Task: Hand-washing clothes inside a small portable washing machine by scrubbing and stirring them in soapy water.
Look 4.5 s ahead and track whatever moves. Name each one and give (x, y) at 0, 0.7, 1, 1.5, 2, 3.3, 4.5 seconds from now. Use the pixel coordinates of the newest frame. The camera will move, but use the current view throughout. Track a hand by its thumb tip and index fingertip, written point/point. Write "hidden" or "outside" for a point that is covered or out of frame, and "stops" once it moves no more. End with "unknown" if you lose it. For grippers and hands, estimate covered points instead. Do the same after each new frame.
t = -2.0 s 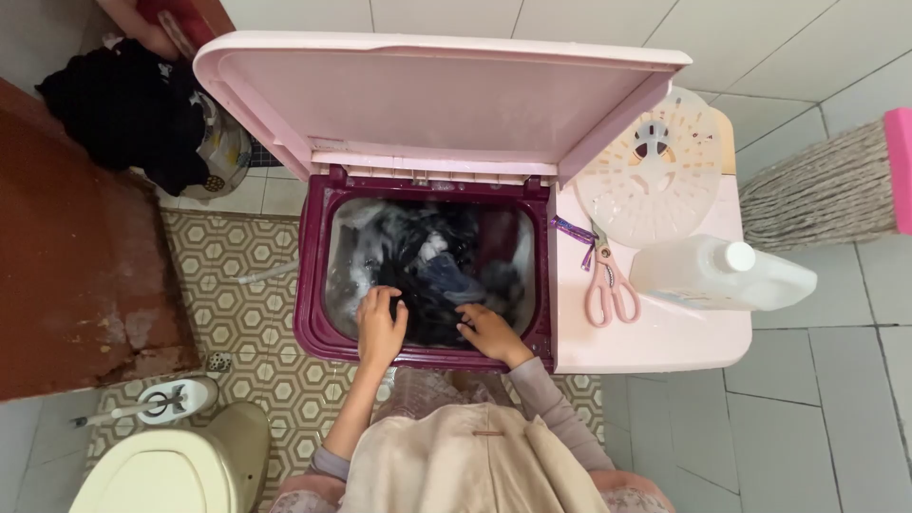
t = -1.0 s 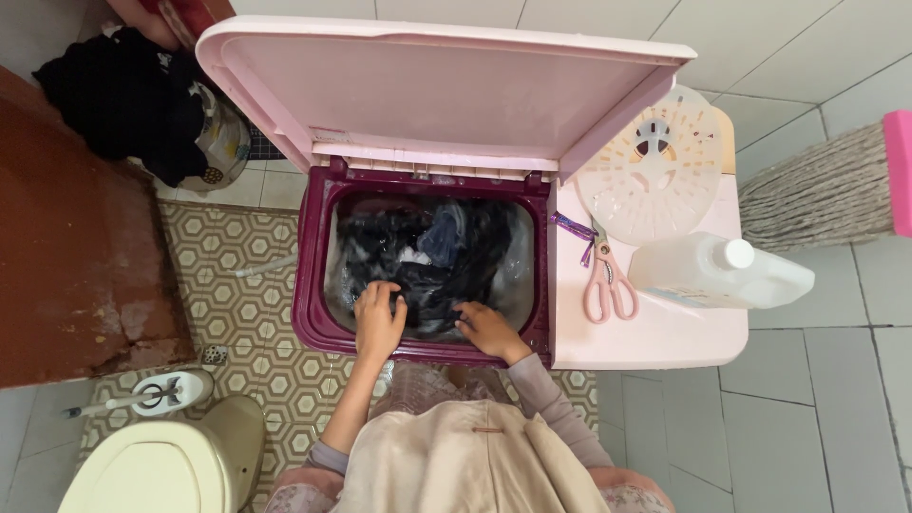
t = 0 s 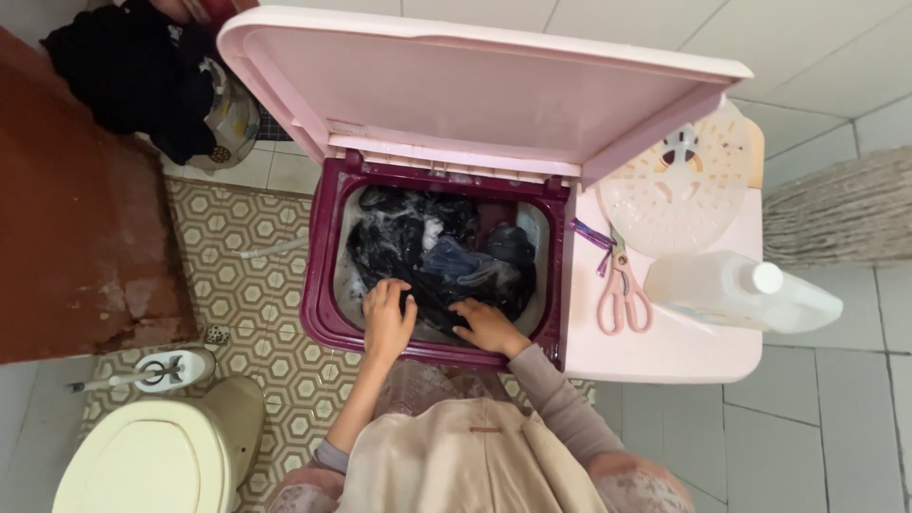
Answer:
pale lilac garment: (432, 231) (432, 231) (432, 231) (432, 231) (432, 231) (471, 270) (516, 193)
black garment: (396, 249) (396, 236) (401, 240) (455, 240) (453, 239) (444, 241) (444, 241)
left hand: (412, 298)/(408, 290) (397, 298)/(390, 285) (402, 294)/(394, 282) (413, 287)/(398, 269) (401, 269)/(410, 212) (450, 276)/(445, 257) (441, 243)/(434, 241)
right hand: (455, 327)/(448, 309) (383, 281)/(376, 261) (426, 270)/(422, 242) (503, 235)/(519, 210) (478, 288)/(473, 261) (476, 315)/(473, 285) (490, 281)/(492, 257)

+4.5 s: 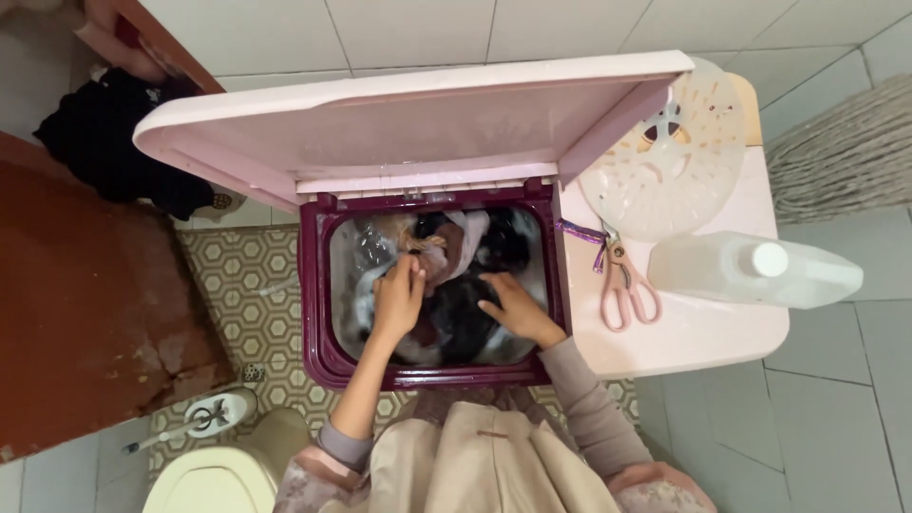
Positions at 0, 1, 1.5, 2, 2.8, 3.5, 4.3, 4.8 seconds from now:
pale lilac garment: (459, 242) (386, 420) (386, 420) (386, 420) (386, 420) (386, 420) (459, 333) (436, 308)
left hand: (423, 272)/(416, 271) (430, 343)/(428, 331) (412, 330)/(405, 319) (413, 328)/(404, 315) (413, 326)/(408, 317) (414, 328)/(407, 317) (411, 331)/(405, 321) (415, 333)/(411, 323)
right hand: (481, 301)/(480, 274) (472, 359)/(477, 345) (468, 339)/(472, 328) (468, 345)/(472, 331) (473, 343)/(469, 329) (471, 347)/(470, 331) (463, 296)/(480, 264) (479, 315)/(496, 277)

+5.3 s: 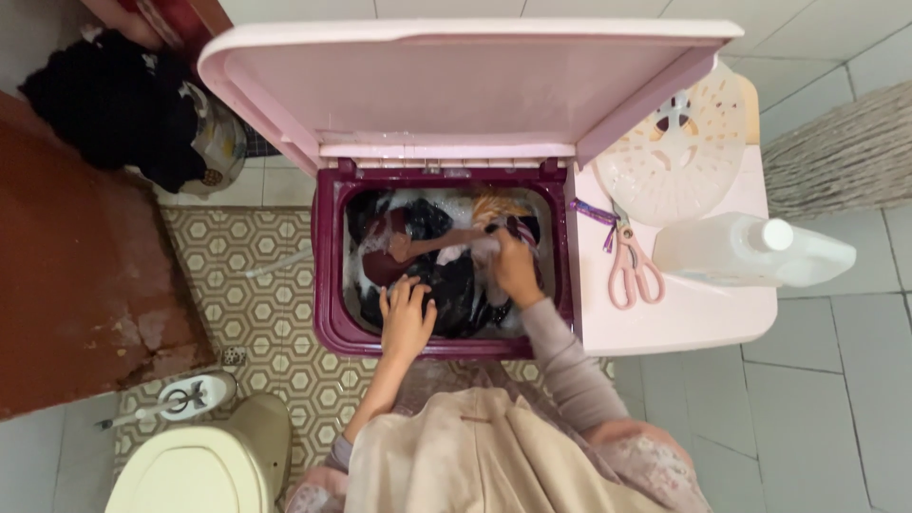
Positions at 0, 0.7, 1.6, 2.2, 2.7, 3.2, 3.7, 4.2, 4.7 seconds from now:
pale lilac garment: (480, 252) (462, 253) (515, 183) (478, 304) (442, 263) (436, 263) (410, 230) stops
left hand: (433, 302)/(428, 293) (483, 270)/(470, 260) (443, 169)/(454, 209) (449, 228)/(441, 224) (436, 188)/(429, 165) (438, 255)/(428, 253) (395, 248)/(414, 236) (430, 282)/(425, 266) (430, 301)/(427, 290)
right hand: (493, 251)/(490, 236) (464, 241)/(455, 214) (498, 226)/(492, 215) (483, 239)/(471, 197) (444, 240)/(454, 226) (475, 281)/(473, 232) (460, 295)/(454, 277) (454, 304)/(451, 290) (459, 315)/(450, 302)

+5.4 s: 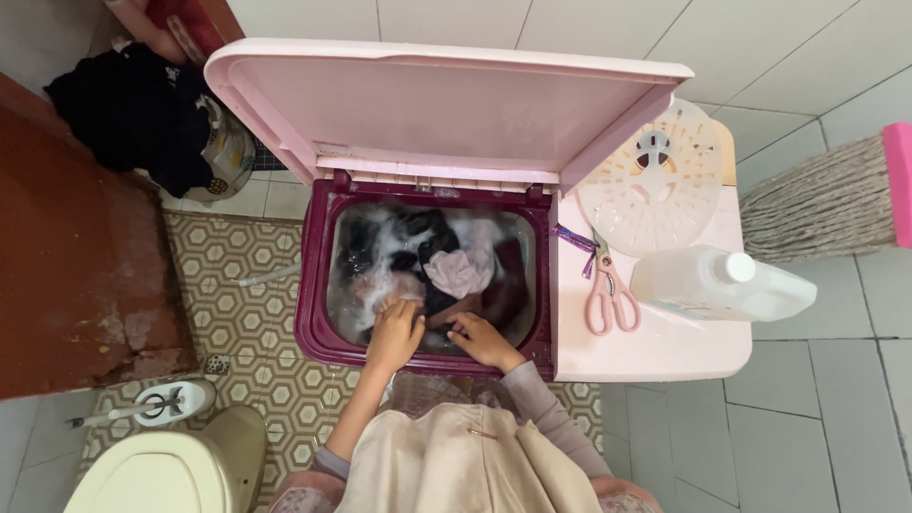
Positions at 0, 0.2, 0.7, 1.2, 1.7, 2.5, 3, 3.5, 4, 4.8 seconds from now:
brown garment: (456, 309) (456, 309) (456, 309) (456, 309) (472, 230) (441, 239) (477, 223) (457, 263) (442, 271) (404, 253)
left hand: (423, 318)/(422, 307) (423, 318)/(423, 308) (421, 319)/(422, 307) (421, 321)/(422, 310) (419, 323)/(420, 311) (451, 300)/(433, 269) (490, 263)/(495, 250) (458, 271)/(469, 270) (421, 258)/(438, 248) (410, 234)/(424, 218)
right hand: (448, 333)/(444, 322) (447, 333)/(445, 322) (448, 334)/(445, 322) (448, 337)/(445, 323) (466, 246)/(486, 215) (451, 239)/(450, 251) (497, 212)/(490, 221) (450, 325)/(469, 267) (489, 269)/(497, 260) (401, 322)/(429, 247)

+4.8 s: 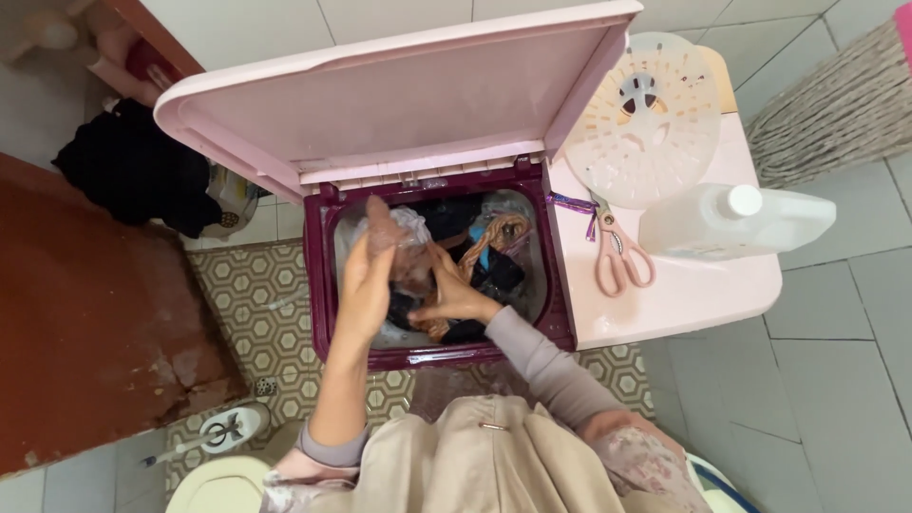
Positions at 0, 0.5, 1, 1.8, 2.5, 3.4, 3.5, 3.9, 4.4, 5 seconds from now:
brown garment: (399, 254) (438, 219) (440, 216) (434, 261) stops
orange patterned cloth: (477, 254) (481, 290) (437, 292) (342, 295) stops
left hand: (390, 238)/(401, 219) (403, 261)/(401, 239) (410, 243)/(413, 232) (434, 319)/(430, 309) (430, 321)/(423, 308) (420, 308)/(413, 304) stops
right hand: (409, 321)/(425, 241) (484, 206)/(478, 192) (480, 230)/(471, 196) (458, 324)/(456, 312) (462, 318)/(461, 306) (464, 321)/(466, 320) (465, 322)/(467, 321) (467, 324)/(471, 320) stops

